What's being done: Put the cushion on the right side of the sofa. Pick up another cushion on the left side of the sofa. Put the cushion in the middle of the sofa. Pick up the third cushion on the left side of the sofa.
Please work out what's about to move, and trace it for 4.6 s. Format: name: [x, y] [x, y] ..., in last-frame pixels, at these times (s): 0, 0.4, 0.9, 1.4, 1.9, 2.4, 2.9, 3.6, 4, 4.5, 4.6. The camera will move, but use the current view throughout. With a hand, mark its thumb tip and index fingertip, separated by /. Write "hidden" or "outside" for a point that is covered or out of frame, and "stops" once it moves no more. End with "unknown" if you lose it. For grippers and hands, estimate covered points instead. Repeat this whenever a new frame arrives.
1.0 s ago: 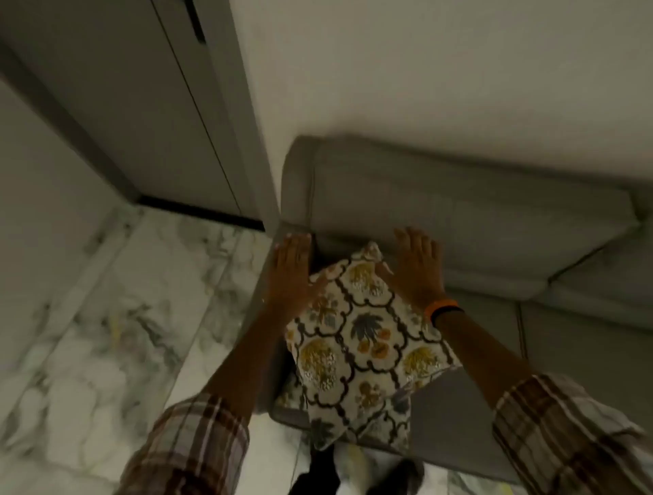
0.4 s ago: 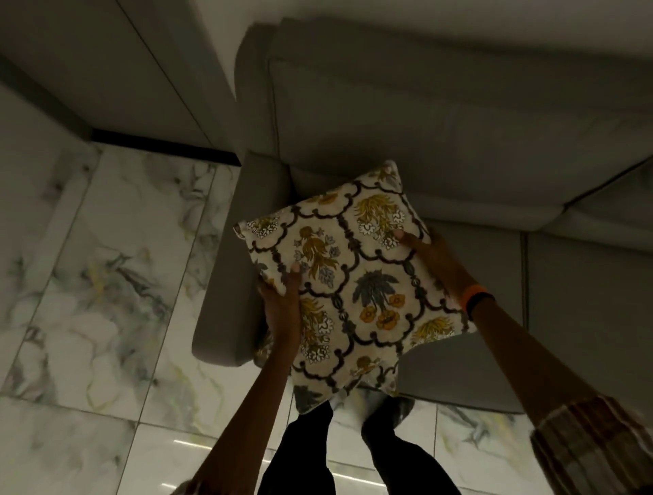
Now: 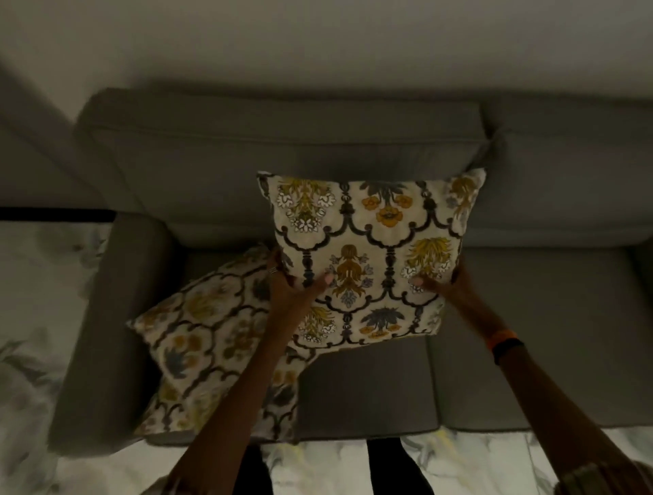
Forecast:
floral patterned cushion: [367, 260] [431, 242] [432, 244] [425, 249] stops
floral patterned cushion: [216, 327] [216, 327] [216, 327] [239, 336] [251, 332] [448, 266] [614, 251] [606, 266] stops
floral patterned cushion: [204, 410] [204, 410] [204, 410] [204, 410] [204, 410] [204, 410] [204, 410] [204, 410] [204, 410] [224, 360] [223, 362]
left hand: [339, 274]/[291, 248] [406, 265]/[360, 232] [403, 266]/[370, 240] [280, 288]/[253, 272] [194, 318]/[148, 328] [473, 295]/[408, 264] [623, 287]/[600, 240] [585, 296]/[576, 254] [451, 334]/[441, 302] [220, 350]/[189, 327] [207, 342]/[173, 337]
right hand: [411, 279]/[428, 247] [454, 279]/[476, 243] [453, 264]/[474, 244] [330, 294]/[349, 287] [276, 285]/[282, 282] [569, 270]/[549, 259] outside [646, 294]/[644, 304] [446, 329]/[456, 318] [266, 341]/[301, 331] [264, 343]/[296, 338]

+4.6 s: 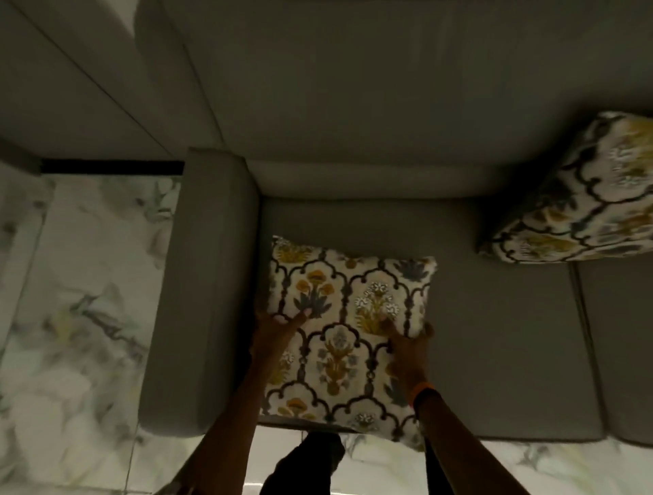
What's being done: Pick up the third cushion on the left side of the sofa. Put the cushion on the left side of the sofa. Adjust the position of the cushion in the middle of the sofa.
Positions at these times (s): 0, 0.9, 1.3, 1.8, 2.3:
floral patterned cushion: [594, 199] [594, 199] [594, 199] [616, 185] [646, 190]
floral patterned cushion: [345, 340] [317, 199] [290, 204] stops
left hand: [313, 311]/[263, 301] [287, 216]/[246, 197] [429, 300]/[389, 268] [609, 235]/[602, 182] [645, 223]/[583, 184]
right hand: [382, 316]/[416, 312] [356, 223]/[404, 188] [457, 279]/[495, 248] outside outside

